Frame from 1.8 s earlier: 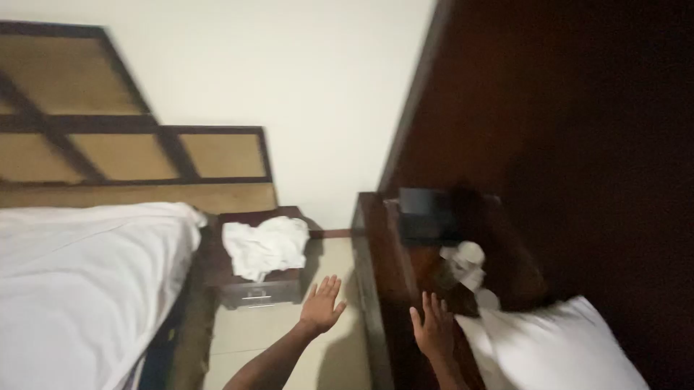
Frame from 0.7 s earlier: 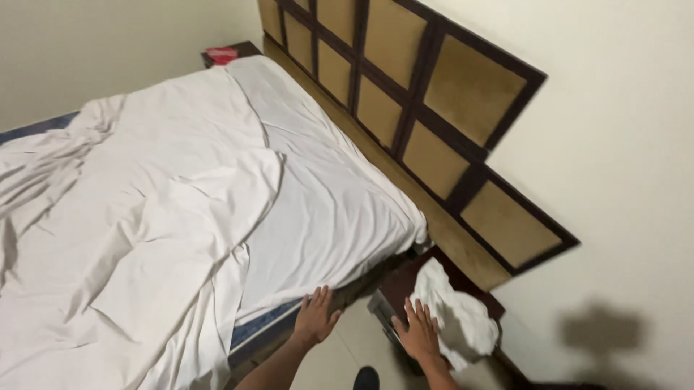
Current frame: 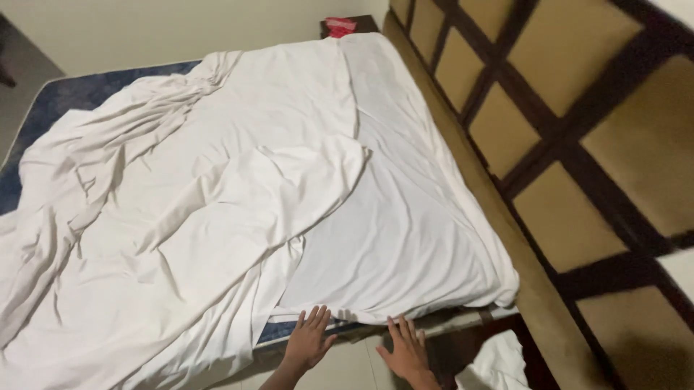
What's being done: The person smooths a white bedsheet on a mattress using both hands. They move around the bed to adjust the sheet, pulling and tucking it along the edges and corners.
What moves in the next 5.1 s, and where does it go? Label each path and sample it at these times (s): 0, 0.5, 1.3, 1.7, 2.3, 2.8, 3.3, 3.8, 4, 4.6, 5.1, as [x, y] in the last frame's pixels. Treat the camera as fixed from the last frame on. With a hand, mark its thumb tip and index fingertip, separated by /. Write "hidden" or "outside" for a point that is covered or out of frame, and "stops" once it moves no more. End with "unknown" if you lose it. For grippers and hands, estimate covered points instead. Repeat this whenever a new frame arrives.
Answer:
greyish-white bottom bedsheet: [407, 217] [412, 230] [404, 218] [412, 229] [415, 223] [415, 229] [414, 229] [413, 226] [410, 228] [412, 222] [410, 220]
left hand: [334, 337]/[327, 310] [343, 308]/[334, 276] [343, 305]/[334, 278] [347, 328]/[335, 292] [338, 320]/[344, 300] [332, 329]/[334, 304] [328, 335]/[334, 305] [330, 332]/[331, 307] [331, 323]/[327, 294] [334, 299]/[326, 280] [337, 290]/[330, 273]
right hand: [376, 345]/[389, 320] [346, 316]/[358, 280] [346, 303]/[353, 280] [348, 327]/[357, 288] [367, 317]/[353, 290] [359, 325]/[339, 298] [349, 336]/[336, 302] [356, 325]/[337, 300] [339, 329]/[333, 295] [336, 302]/[342, 280] [340, 290]/[345, 270]

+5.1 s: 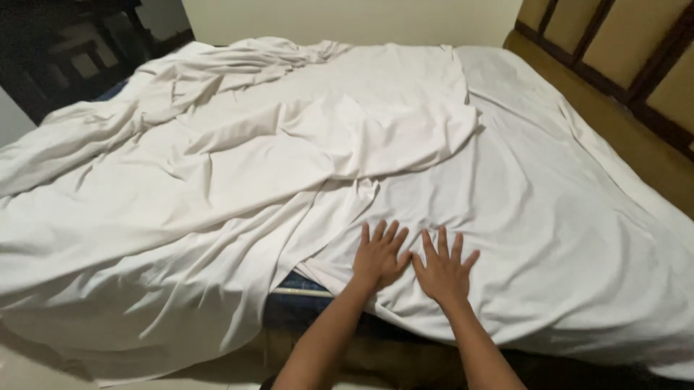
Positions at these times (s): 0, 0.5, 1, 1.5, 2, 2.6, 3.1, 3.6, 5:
greyish-white bottom bedsheet: [531, 211] [536, 215] [540, 220] [531, 216] [541, 219] [545, 223] [540, 227] [535, 228] [540, 221]
left hand: [410, 253]/[405, 228] [411, 257]/[401, 230] [410, 260]/[405, 234] [396, 263]/[389, 234] [399, 285]/[389, 246] [396, 297]/[388, 256] [391, 310]/[393, 269] [366, 338]/[390, 278] [370, 312]/[388, 267]
right hand: [414, 258]/[428, 232] [419, 265]/[431, 242] [422, 267]/[437, 243] [401, 277]/[417, 246] [400, 298]/[417, 260] [391, 321]/[408, 269] [402, 315]/[401, 274] [388, 333]/[394, 278] [382, 341]/[385, 274]

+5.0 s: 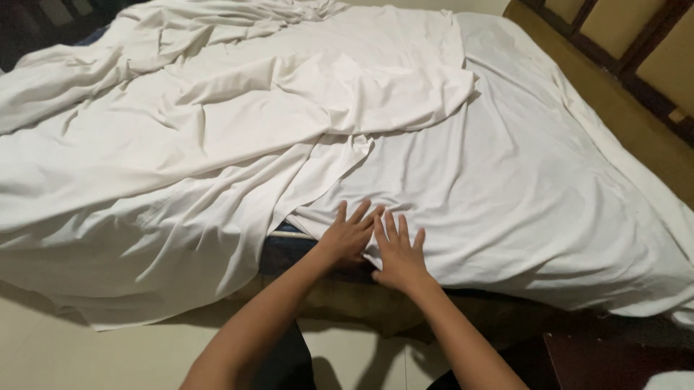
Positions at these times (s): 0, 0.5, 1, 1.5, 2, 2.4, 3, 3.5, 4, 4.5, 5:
greyish-white bottom bedsheet: [526, 171] [530, 171] [535, 171] [536, 173] [534, 172] [532, 172] [508, 175] [500, 176] [504, 179] [503, 176] [506, 171]
left hand: [361, 259]/[380, 217] [362, 252]/[373, 232] [371, 243]/[380, 217] [358, 251]/[373, 223] [361, 245]/[372, 223] [360, 249]/[372, 227] [339, 245]/[356, 218] [323, 257]/[346, 218] [330, 257]/[335, 234] [354, 254]/[368, 205] [382, 237]/[382, 189]
right hand: [372, 281]/[378, 221] [391, 272]/[377, 232] [397, 259]/[384, 221] [396, 275]/[382, 225] [388, 261]/[380, 231] [392, 270]/[379, 233] [377, 257]/[362, 222] [351, 284]/[347, 225] [359, 288]/[344, 250] [366, 263]/[361, 228] [380, 237]/[398, 199]

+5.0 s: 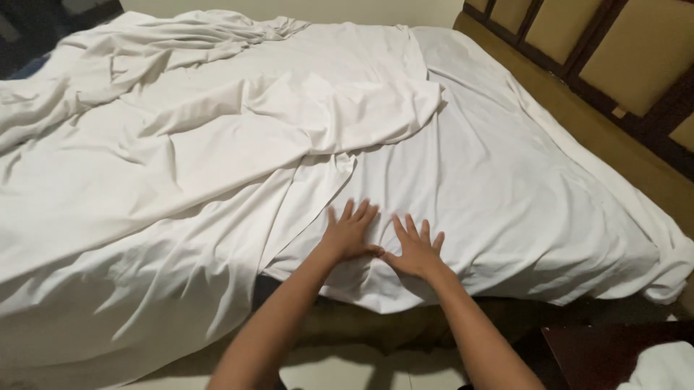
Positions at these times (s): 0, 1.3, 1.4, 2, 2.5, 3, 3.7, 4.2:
left hand: [381, 255]/[374, 207] [373, 233]/[352, 203] [374, 236]/[353, 206] [331, 216]/[306, 194] [322, 215]/[307, 195] [324, 230]/[314, 203] [320, 234]/[314, 211] [319, 234]/[312, 209]
right hand: [379, 256]/[390, 215] [410, 247]/[422, 222] [410, 249]/[421, 223] [389, 236]/[398, 203] [326, 226]/[322, 203] [334, 238]/[330, 204] [328, 235]/[318, 212] [326, 238]/[320, 209]

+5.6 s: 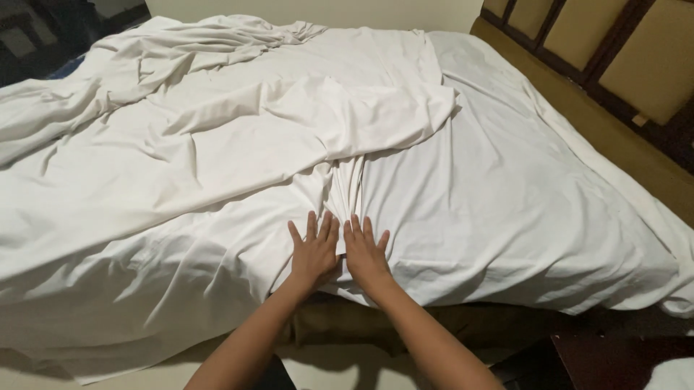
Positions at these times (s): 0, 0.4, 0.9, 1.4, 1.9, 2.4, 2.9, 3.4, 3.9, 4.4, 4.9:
left hand: [336, 250]/[333, 219] [346, 240]/[335, 207] [342, 250]/[342, 216] [350, 240]/[345, 209] [345, 246]/[346, 212] [345, 238]/[342, 211] [343, 254]/[334, 211] [338, 258]/[329, 222] [339, 245]/[316, 208] [327, 239]/[321, 216] [338, 247]/[317, 201]
right hand: [352, 249]/[348, 221] [350, 237]/[342, 210] [357, 251]/[350, 221] [347, 244]/[349, 211] [361, 252]/[352, 223] [356, 251]/[352, 218] [359, 259]/[345, 215] [352, 259]/[339, 230] [341, 237]/[330, 193] [333, 239]/[327, 215] [342, 256]/[330, 204]

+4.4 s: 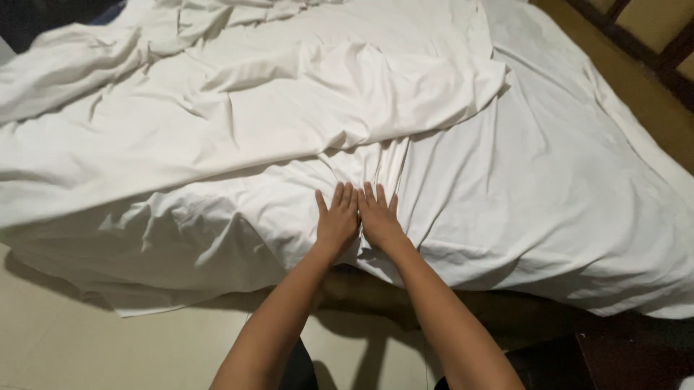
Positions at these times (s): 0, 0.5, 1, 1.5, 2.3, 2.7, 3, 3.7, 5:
left hand: [358, 213]/[354, 189] [369, 223]/[353, 174] [362, 223]/[353, 189] [367, 233]/[357, 189] [360, 236]/[359, 202] [363, 226]/[357, 188] [361, 231]/[358, 192] [365, 242]/[356, 198] [365, 239]/[365, 199]
right hand: [364, 214]/[360, 189] [372, 232]/[366, 178] [366, 221]/[362, 189] [377, 232]/[363, 201] [374, 226]/[365, 200] [361, 228]/[358, 188] [368, 222]/[360, 191] [371, 243]/[362, 194] [376, 243]/[363, 200]

